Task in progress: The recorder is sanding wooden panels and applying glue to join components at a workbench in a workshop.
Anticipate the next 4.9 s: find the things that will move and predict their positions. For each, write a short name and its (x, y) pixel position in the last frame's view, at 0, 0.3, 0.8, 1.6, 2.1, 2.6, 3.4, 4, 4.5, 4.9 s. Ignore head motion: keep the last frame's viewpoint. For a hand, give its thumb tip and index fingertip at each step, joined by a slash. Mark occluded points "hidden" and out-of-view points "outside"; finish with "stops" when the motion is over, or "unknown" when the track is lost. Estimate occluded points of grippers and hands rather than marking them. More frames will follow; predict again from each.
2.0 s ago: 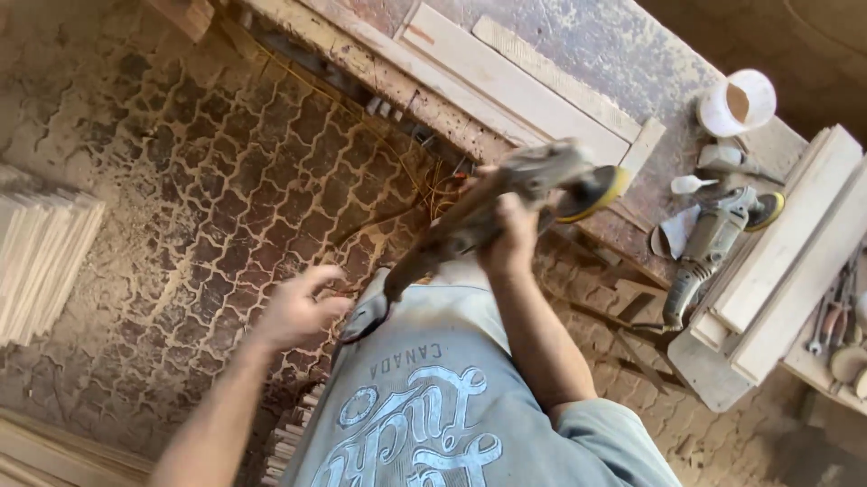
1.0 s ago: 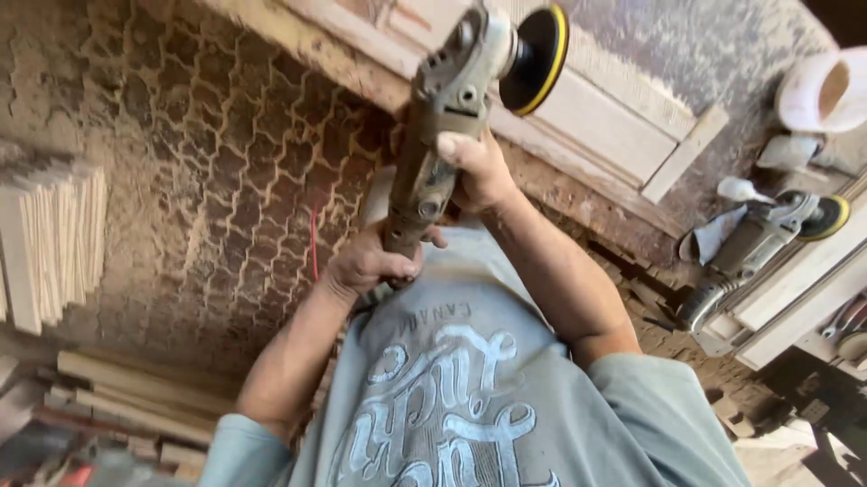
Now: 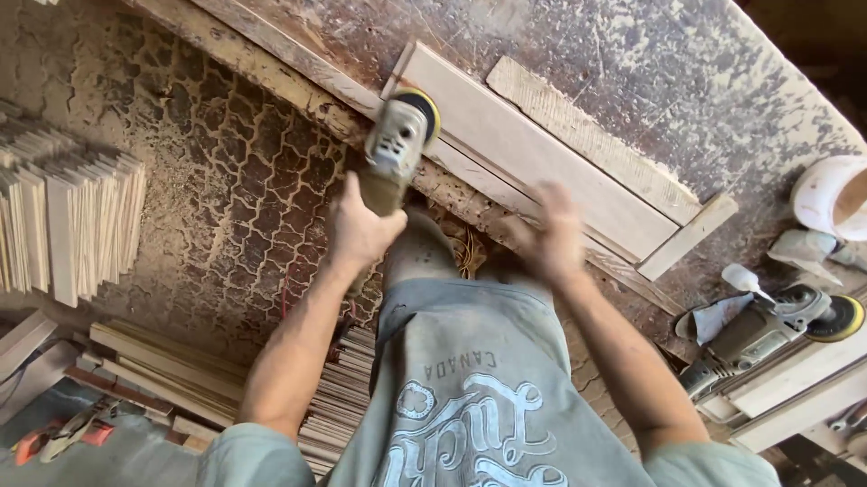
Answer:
angle grinder sander with yellow disc: (393, 160) (436, 153) (387, 142) (507, 221) (460, 157) (627, 268) (560, 221) (467, 174) (507, 219) (336, 134)
left hand: (398, 215)/(366, 174) (429, 214)/(410, 182) (395, 204)/(372, 166) (481, 260)/(467, 219) (458, 206)/(437, 163) (585, 297)/(587, 261) (526, 266)/(523, 223) (451, 225)/(434, 190) (477, 255)/(465, 216) (350, 199)/(328, 172)
right hand: (504, 224)/(523, 191) (613, 236)/(649, 228) (615, 243)/(647, 238) (619, 242)/(649, 240) (607, 266)/(624, 265) (594, 306)/(608, 304) (650, 221)/(659, 220) (656, 213)/(665, 211) (652, 215)/(662, 209) (476, 102)/(487, 66)

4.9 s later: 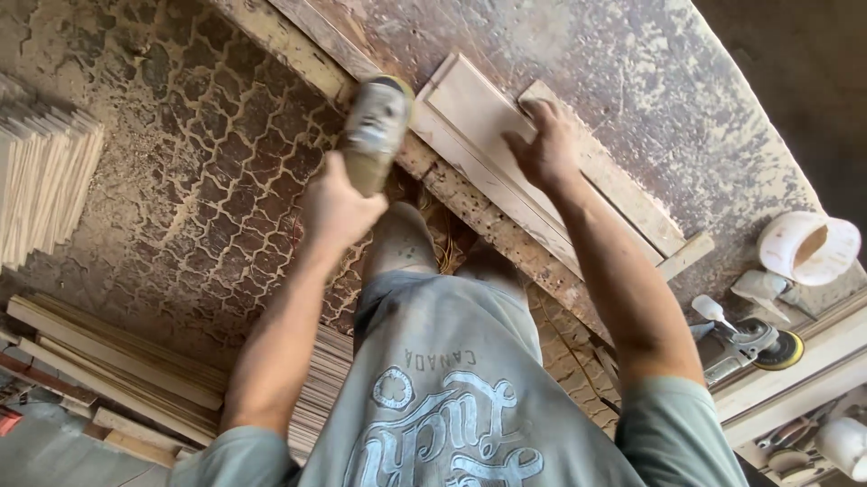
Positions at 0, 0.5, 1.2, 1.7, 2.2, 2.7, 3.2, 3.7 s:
angle grinder sander with yellow disc: (373, 138) (279, 207) (334, 171) (335, 172) (335, 174) (335, 171) (332, 172) (332, 188)
wooden panel with brown filler mark: (522, 165) (523, 156) (527, 98) (523, 102) (518, 99) (518, 96) (519, 100) (532, 94)
left hand: (374, 203)/(354, 172) (305, 244)/(281, 232) (339, 211)/(314, 192) (341, 213)/(316, 197) (341, 215)/(315, 195) (341, 215)/(315, 195) (340, 215)/(313, 192) (342, 234)/(317, 204)
right hand: (505, 137)/(522, 109) (452, 116)/(479, 105) (439, 113)/(449, 63) (436, 115)/(443, 66) (434, 112)/(442, 62) (433, 110)/(443, 61) (435, 111)/(443, 63) (441, 108)/(451, 55)

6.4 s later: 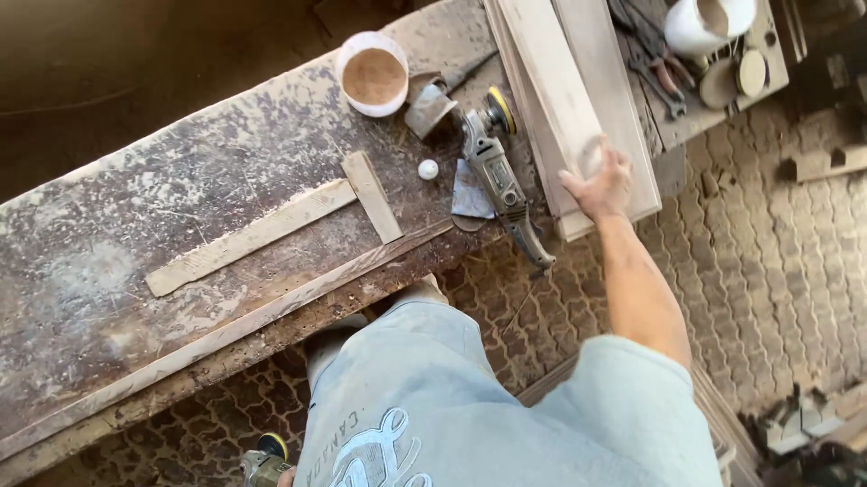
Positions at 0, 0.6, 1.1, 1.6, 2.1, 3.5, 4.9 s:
angle grinder sander with yellow disc: (267, 464) outside outside (161, 475) (93, 424) (210, 350) (343, 292)
pale whitish wooden panel: (555, 74) (209, 338) (181, 333) (205, 317) stops
left hand: (278, 459)/(264, 471) (280, 486)/outside outside (210, 475)/outside (141, 442)/(108, 448) (246, 383)/(213, 379) (361, 334)/(336, 314)
right hand: (558, 176)/(602, 137) (335, 319)/(295, 296) (301, 289)/(265, 283) (250, 362)/(223, 352) (334, 341)/(301, 320) (341, 236)/(343, 231) (319, 214)/(331, 211)

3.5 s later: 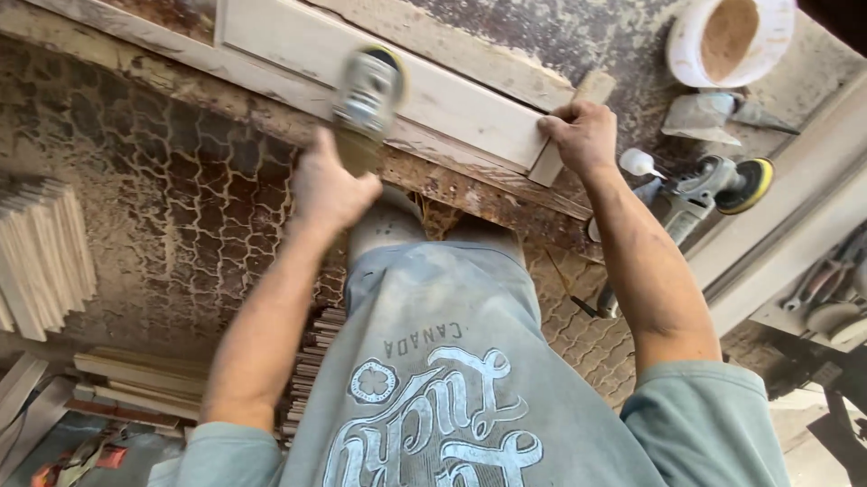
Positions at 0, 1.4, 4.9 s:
angle grinder sander with yellow disc: (363, 115) (504, 178) hidden
pinkish-brown wooden panel: (786, 189) (786, 189) (813, 232)
left hand: (370, 177)/(338, 143) (478, 224)/(473, 188) unknown
right hand: (541, 127)/(547, 124) (560, 92)/(566, 99) (705, 290)/(759, 299)

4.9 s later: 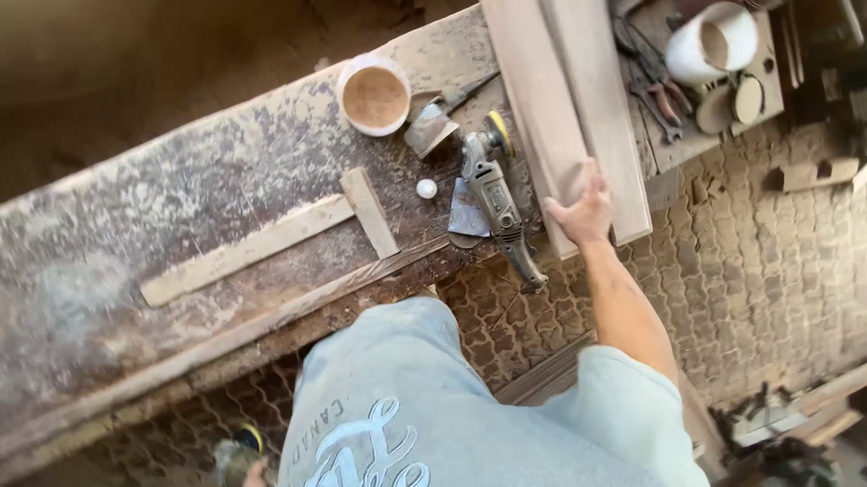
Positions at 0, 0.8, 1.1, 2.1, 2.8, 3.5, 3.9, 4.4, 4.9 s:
angle grinder sander with yellow disc: hidden outside outside (239, 339) (71, 459) (276, 333) (75, 470) (294, 333) (98, 467)
pinkish-brown wooden panel: (539, 101) (172, 350) (171, 342) (197, 335) stops
right hand: (549, 201)/(589, 165) (277, 319)/(236, 314) (294, 299)/(241, 290) (353, 327)/(342, 302) (310, 268)/(309, 259) (304, 261)/(310, 250) (302, 261)/(308, 253) (296, 258)/(303, 252) (300, 249)/(306, 238)

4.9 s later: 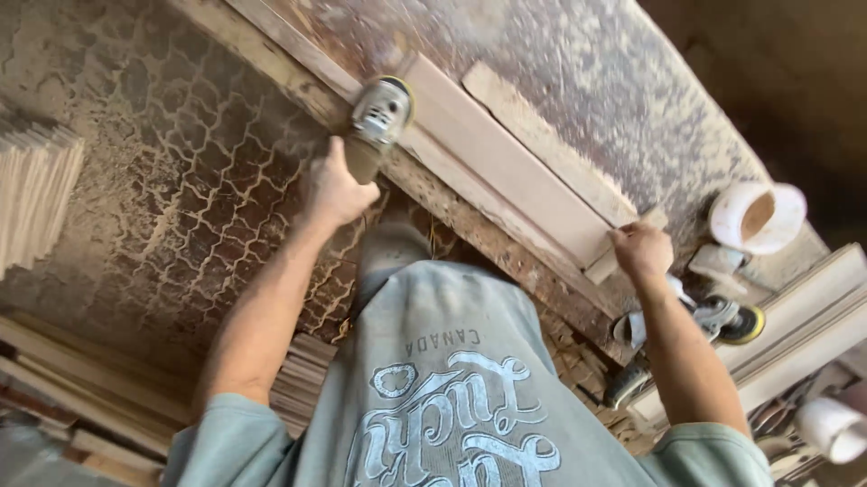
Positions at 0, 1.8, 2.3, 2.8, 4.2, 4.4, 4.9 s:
angle grinder sander with yellow disc: (374, 131) hidden hidden (264, 217) (248, 189) (254, 122) (278, 35)
light beige wooden panel: (799, 345) (799, 345) (799, 345) (773, 344) (427, 90) (428, 89) (444, 110)
right hand: (609, 233)/(617, 233) (225, 73)/(197, 75) (673, 304)/(695, 290) (661, 371)/(708, 389) (480, 187)/(487, 139) (479, 185)/(484, 141) (510, 215)/(522, 185)

